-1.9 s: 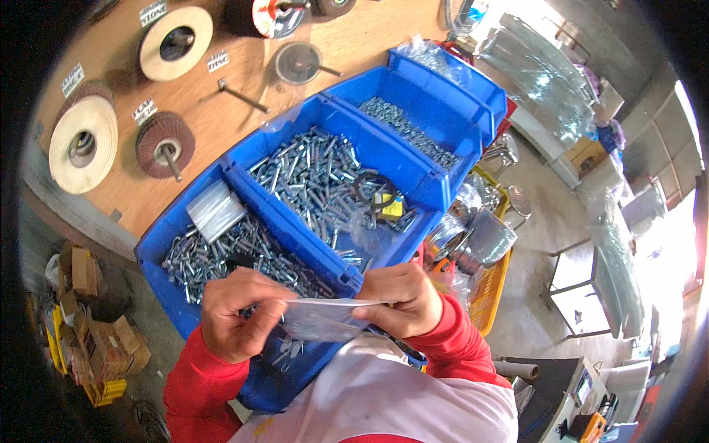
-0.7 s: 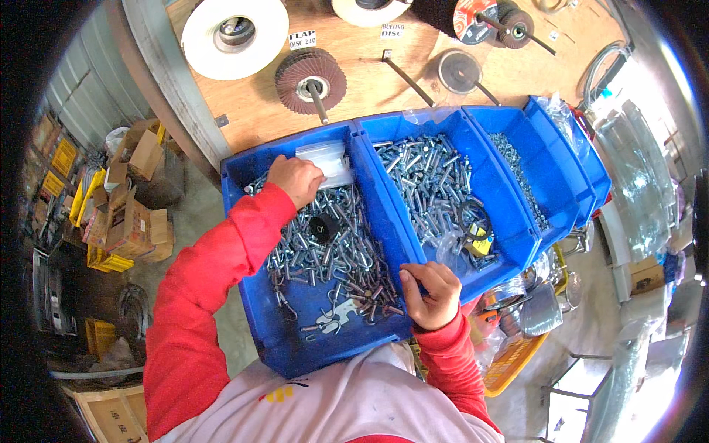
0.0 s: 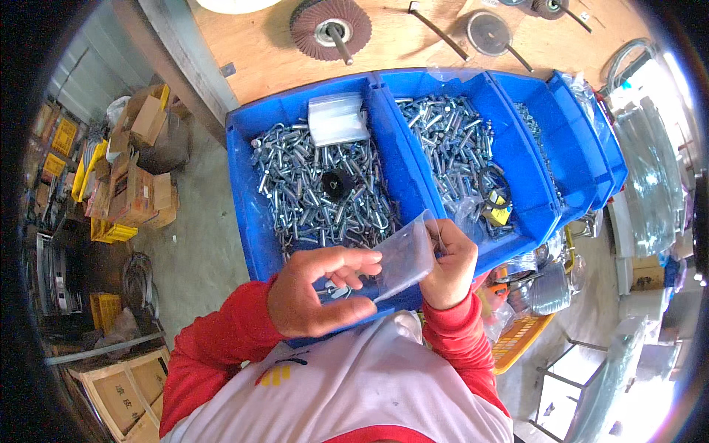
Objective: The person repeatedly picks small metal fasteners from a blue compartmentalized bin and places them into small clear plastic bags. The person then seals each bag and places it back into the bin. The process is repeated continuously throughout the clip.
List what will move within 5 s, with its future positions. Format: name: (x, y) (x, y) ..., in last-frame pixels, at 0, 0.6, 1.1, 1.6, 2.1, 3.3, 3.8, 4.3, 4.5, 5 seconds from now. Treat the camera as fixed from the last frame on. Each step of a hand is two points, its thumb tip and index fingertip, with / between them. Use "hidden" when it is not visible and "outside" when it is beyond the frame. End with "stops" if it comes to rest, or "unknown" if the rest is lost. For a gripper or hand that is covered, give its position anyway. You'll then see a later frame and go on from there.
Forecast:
small clear zip bag: (401, 258) (381, 253) (345, 240) (357, 244) (348, 179) (357, 218) (371, 242) (375, 249) (383, 257) (383, 250)
bunch of metal hook bolts: hidden hidden hidden hidden (349, 266) (378, 263) (359, 256) (402, 261) (394, 264) (398, 266)
left hand: (368, 299)/(375, 257) (357, 279)/(356, 282) (364, 285)/(347, 287) (331, 246)/(333, 248) (309, 189)/(329, 177) (334, 231)/(346, 210) (351, 271)/(353, 244) (368, 272)/(355, 247) (376, 279)/(362, 254) (382, 274)/(366, 246)
right hand: (418, 229)/(415, 233) (392, 238)/(416, 211) (364, 277)/(372, 279) (376, 267)/(380, 274) (333, 264)/(338, 261) (375, 282)/(381, 272) (369, 274)/(380, 262) (409, 272)/(401, 253) (391, 269)/(387, 255) (406, 270)/(403, 261)

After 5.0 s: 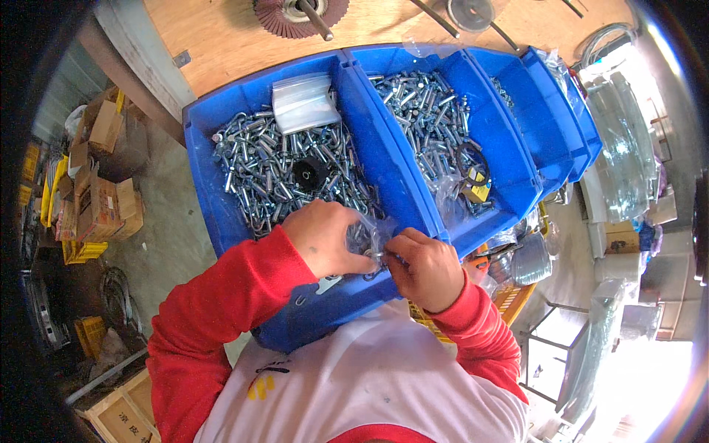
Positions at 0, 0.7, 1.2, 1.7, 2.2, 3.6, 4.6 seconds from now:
small clear zip bag: (367, 240) (361, 252) (370, 245) (362, 239) (367, 236) (371, 241) (337, 223)
bunch of steel bolts: hidden hidden hidden (403, 161) (420, 182) hidden hidden
left hand: (369, 267)/(348, 238) (341, 262)/(348, 248) (355, 258)/(366, 247) (352, 250)/(359, 243) (361, 245)/(360, 232) (351, 253)/(365, 222) (325, 223)/(337, 195)
right hand: (393, 259)/(389, 250) (371, 264)/(390, 258) (425, 158)/(428, 157) (408, 168)/(410, 166) (425, 184)/(421, 175) (400, 258)/(394, 248) (493, 181)/(491, 178)

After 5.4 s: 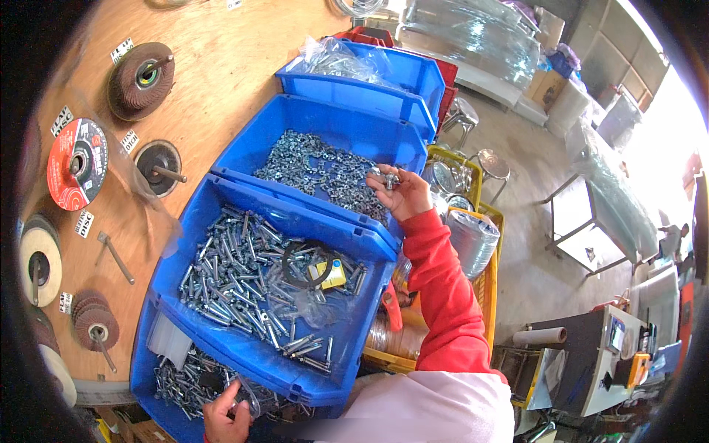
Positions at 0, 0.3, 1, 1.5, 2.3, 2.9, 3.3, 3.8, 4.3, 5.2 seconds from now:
small clear zip bag: (253, 398) (254, 398) (266, 393) (267, 393) (249, 418) outside outside outside outside outside
handful of small steel nuts: (387, 179) (386, 184) (272, 385) hidden hidden hidden hidden hidden hidden hidden
left hand: (243, 406)/(235, 383) (241, 406)/(234, 383) (280, 407)/(260, 381) (277, 408)/(260, 387) (232, 428)/(231, 428) outside outside outside outside outside
right hand: (402, 169)/(382, 167) (399, 168)/(378, 169) (273, 394)/(262, 385) (277, 394)/(254, 375) (275, 400)/(266, 398) (216, 442)/(204, 435) outside outside outside (240, 442)/(247, 440)

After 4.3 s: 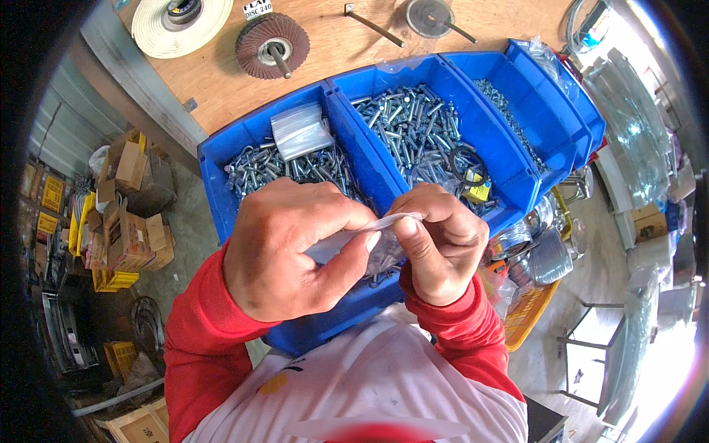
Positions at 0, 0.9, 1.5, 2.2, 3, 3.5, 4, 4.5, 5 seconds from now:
small clear zip bag: (371, 244) (405, 223) (398, 244) (536, 148) hidden hidden hidden hidden hidden
small clear zip bag: hidden hidden hidden hidden (354, 204) (353, 243) (368, 241) (360, 227) (328, 234)
left hand: (360, 232)/(362, 232) (350, 210)/(348, 213) (366, 224)/(367, 226) (337, 164)/(328, 152) (350, 165)/(330, 189) (308, 248)/(325, 249) (323, 253)/(337, 253) (329, 255)/(336, 254) (335, 265)/(327, 267)
right hand: (391, 224)/(394, 222) (457, 205)/(459, 211) (415, 244)/(424, 225) (564, 115)/(566, 116) (373, 245)/(418, 154) (395, 223)/(393, 221) (398, 220)/(400, 219) (396, 210)/(409, 193) (343, 260)/(347, 260)

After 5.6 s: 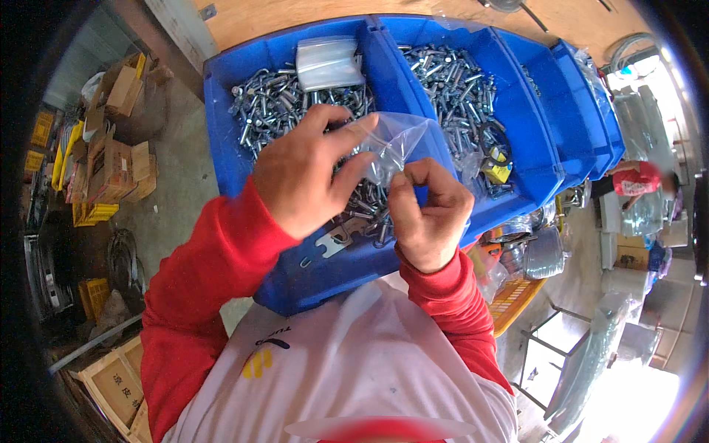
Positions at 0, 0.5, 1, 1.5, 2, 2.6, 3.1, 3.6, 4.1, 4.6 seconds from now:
small clear zip bag: (390, 146) (334, 144) (337, 147) (347, 187) (346, 190) (353, 205) (352, 194) (391, 211) (378, 202) (389, 198)
bunch of metal hook bolts: hidden hidden (359, 225) (381, 197) (352, 203) hidden hidden hidden hidden hidden
left hand: (344, 156)/(371, 131) (299, 138)/(322, 121) (311, 144)/(330, 127) (330, 189)/(339, 171) (339, 213)/(348, 190) (344, 217)/(361, 184) (323, 185)/(346, 171) (362, 204)/(395, 184) (349, 200)/(376, 180) (365, 197)/(387, 177)
right hand: (395, 182)/(397, 185) (360, 223)/(367, 206) (367, 238)/(365, 230) (370, 211)/(362, 191) (351, 207)/(344, 187) (358, 219)/(366, 194) (372, 223)/(373, 210) (441, 121)/(442, 121) (401, 112)/(412, 107) (444, 163)/(437, 161)

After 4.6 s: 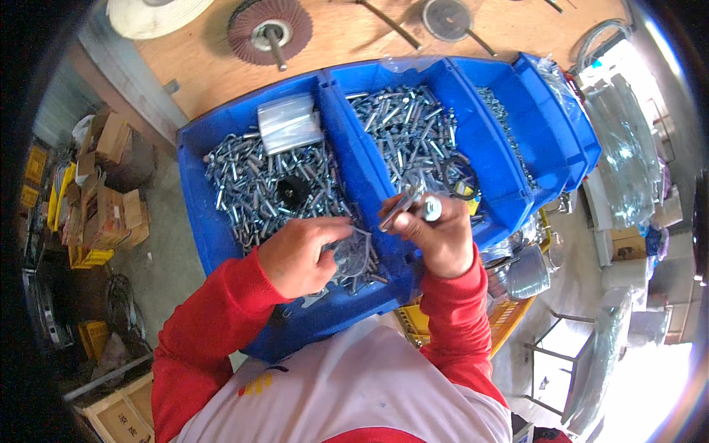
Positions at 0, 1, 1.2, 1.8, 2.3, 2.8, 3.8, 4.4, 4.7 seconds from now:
small clear zip bag: (351, 253) (337, 251) (333, 254) (328, 248) (313, 244) (324, 247) (321, 247) (346, 250) (346, 246)
handful of small steel nuts: hidden hidden hidden hidden hidden (496, 173) hidden (542, 183) (397, 241)
left hand: (328, 254)/(348, 233) (312, 251)/(338, 228) (296, 260)/(322, 243) (303, 256)/(328, 238) (288, 251)/(314, 236) (289, 253)/(317, 238) (286, 249)/(313, 239) (331, 257)/(342, 232) (344, 260)/(354, 231)
right hand: (393, 219)/(388, 216) (354, 277)/(350, 252) (359, 263)/(362, 250) (523, 178)/(529, 173) (488, 187)/(485, 182) (492, 172)/(488, 167) (482, 182)/(478, 179) (547, 184)/(531, 182) (376, 250)/(371, 232)

